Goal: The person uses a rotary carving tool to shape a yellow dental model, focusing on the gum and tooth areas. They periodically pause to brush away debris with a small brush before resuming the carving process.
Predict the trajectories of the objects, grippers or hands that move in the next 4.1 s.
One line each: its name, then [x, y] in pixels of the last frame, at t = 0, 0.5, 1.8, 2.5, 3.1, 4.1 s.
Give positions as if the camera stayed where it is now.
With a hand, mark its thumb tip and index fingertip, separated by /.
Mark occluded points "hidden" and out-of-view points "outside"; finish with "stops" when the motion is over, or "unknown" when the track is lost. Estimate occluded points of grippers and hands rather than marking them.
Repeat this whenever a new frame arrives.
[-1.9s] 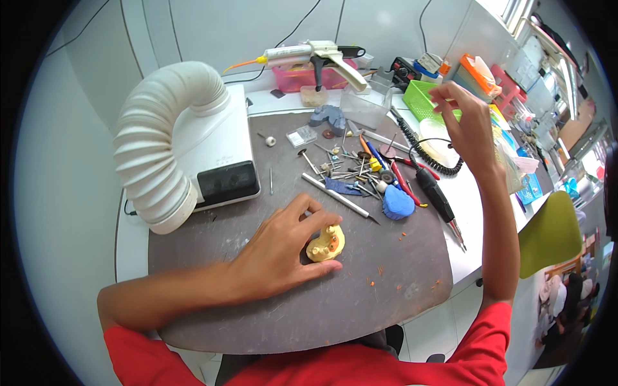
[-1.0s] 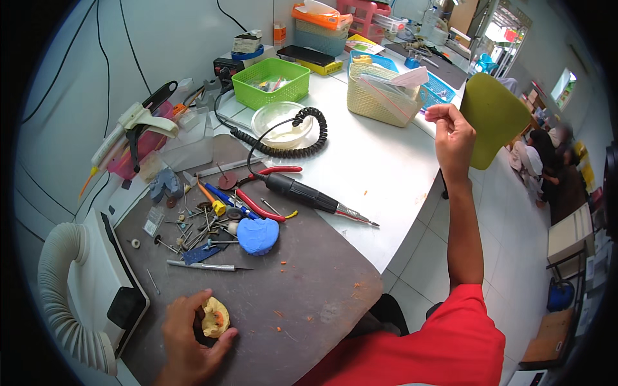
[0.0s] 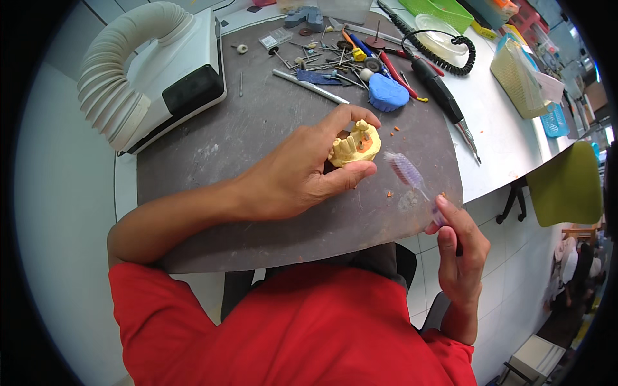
yellow dental model: [355, 145] [364, 152] [366, 158] [369, 173] [370, 178] [361, 166]
purple toothbrush: [425, 193] [401, 183] [447, 165] [466, 133] [454, 159] [411, 159]
left hand: [372, 171]/[376, 131] [375, 181]/[382, 136] [371, 193]/[380, 142] [355, 195]/[372, 172] [351, 194]/[379, 172] [352, 190]/[377, 168]
right hand: [448, 225]/[444, 199] [434, 227]/[421, 190] [467, 203]/[458, 173] [511, 159]/[480, 128] [507, 167]/[475, 138] [453, 176]/[432, 141]

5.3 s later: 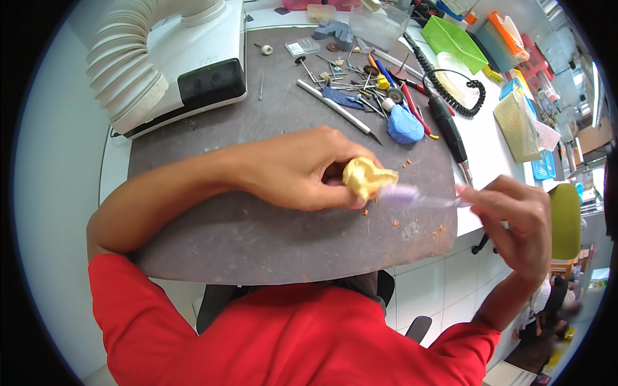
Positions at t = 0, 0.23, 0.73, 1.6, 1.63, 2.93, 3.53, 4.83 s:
yellow dental model: [367, 179] [366, 136] [355, 127] [356, 123] [358, 118] [343, 113] [339, 110] [333, 118]
purple toothbrush: [444, 202] [450, 153] [413, 189] [458, 140] [442, 143] [400, 166] [383, 152] [428, 122]
left hand: [360, 204]/[381, 185] [370, 167]/[384, 145] [372, 151]/[380, 122] [379, 135]/[379, 123] [376, 123]/[378, 121] [329, 84]/[358, 88] [327, 88]/[357, 92] [328, 60]/[351, 132]
right hand: [499, 201]/[485, 174] [469, 181]/[466, 151] [439, 214]/[432, 185] [469, 176]/[463, 143] [460, 178]/[454, 144] [423, 201]/[424, 169] [418, 198]/[404, 162] [454, 162]/[447, 128]

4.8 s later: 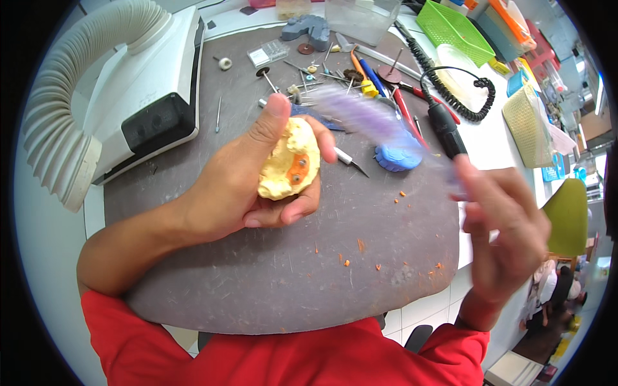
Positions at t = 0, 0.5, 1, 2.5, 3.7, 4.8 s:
yellow dental model: [290, 160] [284, 165] [253, 136] [303, 178] [304, 164] [280, 203]
purple toothbrush: [425, 157] [360, 182] stops
blue dental model: [399, 153] [399, 153] [399, 153] [371, 143] [403, 158] [403, 158]
black rotary carving handpiece: [448, 135] [448, 135] [448, 135] [448, 135] [536, 165] [325, 354]
left hand: [271, 79]/[320, 170] [278, 92]/[323, 161] [286, 169]/[276, 105] [292, 207]/[308, 146] [279, 162]/[316, 135] [288, 227]/[306, 158]
right hand: [459, 203]/[452, 164] [416, 223]/[403, 189] [456, 181]/[453, 147] [372, 173]/[382, 113] [539, 155]/[525, 167] [340, 271]/[372, 243]

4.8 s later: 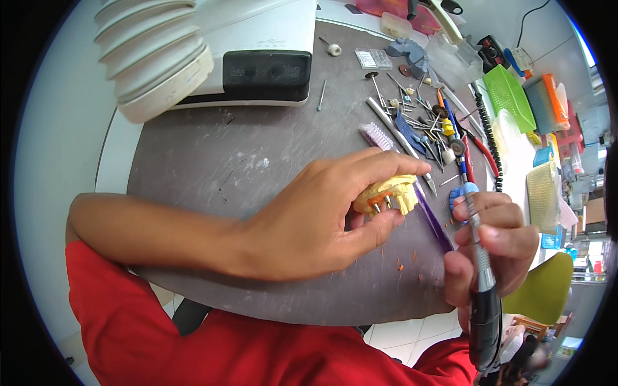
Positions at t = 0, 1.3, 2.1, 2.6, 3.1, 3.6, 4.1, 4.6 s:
yellow dental model: [388, 194] [397, 194] [396, 192] [390, 184] [397, 178] [394, 180] [406, 165] [419, 170]
black rotary carving handpiece: [483, 294] [456, 286] [448, 282] [467, 269] [472, 277] [464, 272] [473, 276] [479, 276]
left hand: [392, 216]/[420, 165] [382, 214]/[417, 170] [385, 212]/[418, 165] [386, 207]/[417, 159] [405, 218]/[410, 152] [404, 229]/[417, 157] [410, 202]/[418, 137] [413, 192]/[422, 145]
right hand: [444, 257]/[489, 233] [413, 247]/[434, 235] [411, 248]/[433, 234] [433, 240]/[456, 218] [426, 235]/[456, 217] [417, 238]/[448, 220] [428, 246]/[456, 225] [439, 250]/[464, 225]

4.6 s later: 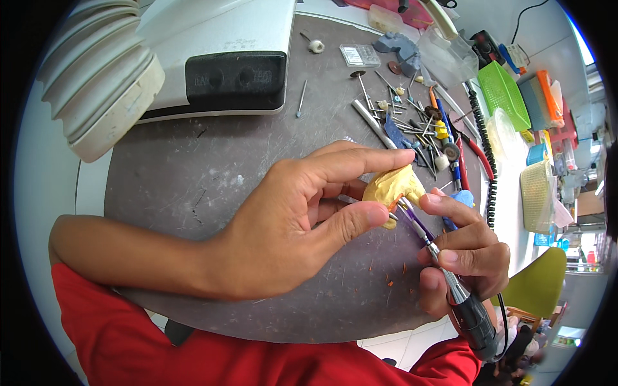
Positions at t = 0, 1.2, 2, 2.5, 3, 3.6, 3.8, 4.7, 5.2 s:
yellow dental model: [394, 188] [389, 193] [389, 193] [387, 191] [384, 190] [386, 191] [389, 192] [381, 213] [405, 211]
black rotary carving handpiece: [464, 301] [457, 289] [456, 290] [453, 288] [452, 284] [451, 285] [451, 288] [468, 277] [494, 271]
left hand: [387, 217]/[398, 156] [378, 217]/[403, 165] [379, 220]/[404, 167] [380, 216]/[401, 166] [377, 214]/[400, 166] [376, 219]/[401, 166] [376, 219]/[402, 166] [383, 192]/[399, 180] [388, 182]/[400, 180]
right hand: [418, 276]/[446, 250] [413, 259]/[433, 237] [410, 259]/[430, 237] [408, 261]/[427, 236] [410, 259]/[428, 234] [406, 259]/[427, 232] [407, 260]/[427, 232] [423, 253]/[450, 224] [453, 225]/[474, 202]

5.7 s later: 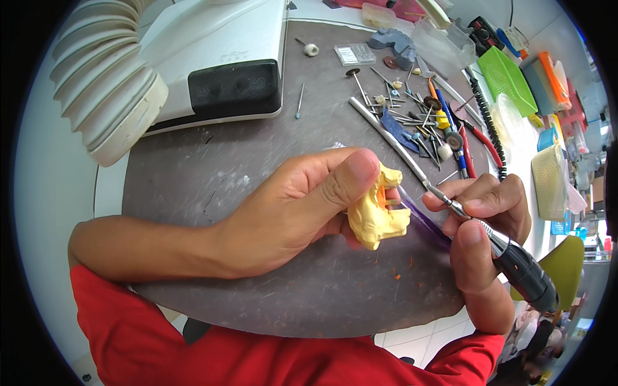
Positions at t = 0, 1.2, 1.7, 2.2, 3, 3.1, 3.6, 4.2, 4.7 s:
black rotary carving handpiece: [507, 256] [488, 242] [486, 242] [488, 245] [481, 241] [486, 244] stops
left hand: [360, 154]/[394, 186] [381, 175]/[405, 187] [381, 170]/[404, 187] [380, 169]/[405, 186] stops
right hand: [461, 226]/[472, 201] [426, 238]/[441, 216] [426, 240]/[442, 215] [423, 243]/[440, 218] [427, 238]/[439, 209] [424, 243]/[439, 217] stops

